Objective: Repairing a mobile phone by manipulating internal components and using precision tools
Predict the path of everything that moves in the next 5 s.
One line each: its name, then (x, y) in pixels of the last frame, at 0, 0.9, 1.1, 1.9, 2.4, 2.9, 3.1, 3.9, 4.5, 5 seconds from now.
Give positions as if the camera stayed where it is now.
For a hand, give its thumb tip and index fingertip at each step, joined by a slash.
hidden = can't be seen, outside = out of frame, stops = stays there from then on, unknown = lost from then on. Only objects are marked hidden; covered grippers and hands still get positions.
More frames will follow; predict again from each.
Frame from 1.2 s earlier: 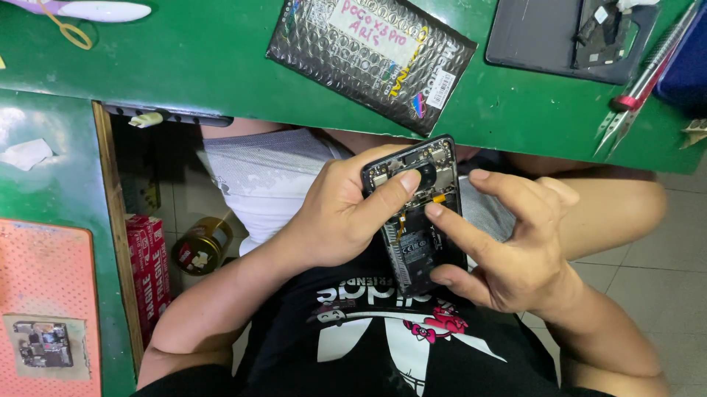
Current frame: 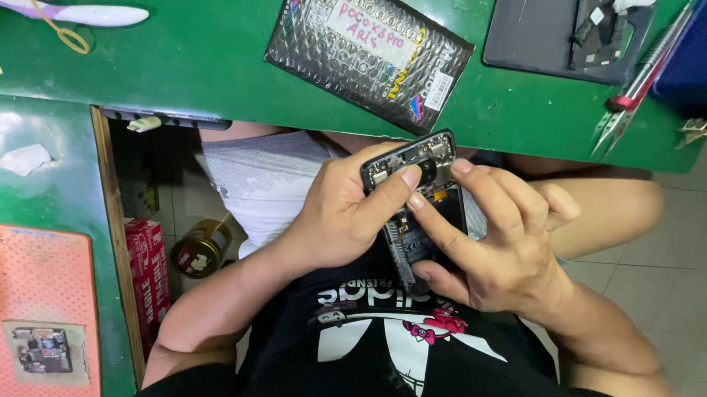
opened smartphone with exposed internals: (418, 214) (421, 210) (424, 209) (427, 216) (435, 219) (422, 224) (415, 216) (418, 145) (418, 148) (418, 141)
left hand: (413, 174)/(430, 149) (414, 177)/(427, 154) (417, 177)/(430, 151) (412, 177)/(430, 157) (438, 204)/(460, 165) (424, 190)/(442, 170) (404, 167)/(419, 161) (376, 124)/(392, 110) (336, 121)/(353, 87) (341, 137)/(341, 97)
right hand: (421, 270)/(416, 199) (429, 273)/(427, 195) (430, 273)/(430, 192) (455, 242)/(473, 142) (431, 218)/(412, 195) (433, 215)/(419, 203) (471, 209)/(438, 179) (445, 204)/(489, 102) (442, 228)/(532, 140) (449, 212)/(536, 146)

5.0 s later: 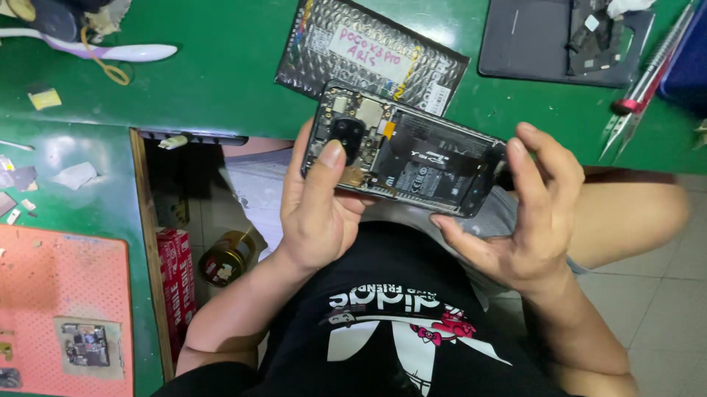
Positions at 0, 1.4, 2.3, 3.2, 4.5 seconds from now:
opened smartphone with exposed internals: (404, 149) (346, 53) (387, 70) (379, 74) (340, 40)
metal tweezers: (641, 111) (641, 111) (641, 111) (656, 77) (591, 118)
dark blue plastic box: (687, 64) (687, 64) outside outside hidden
left hand: (334, 148)/(335, 113) (304, 3)/outside (393, 126)/(418, 12) (385, 130)/(416, 11) (390, 79)/(430, 32)
right hand: (438, 215)/(510, 150) (359, 119)/(423, 6) outside (645, 108)/(676, 103) (588, 128)/(586, 105)

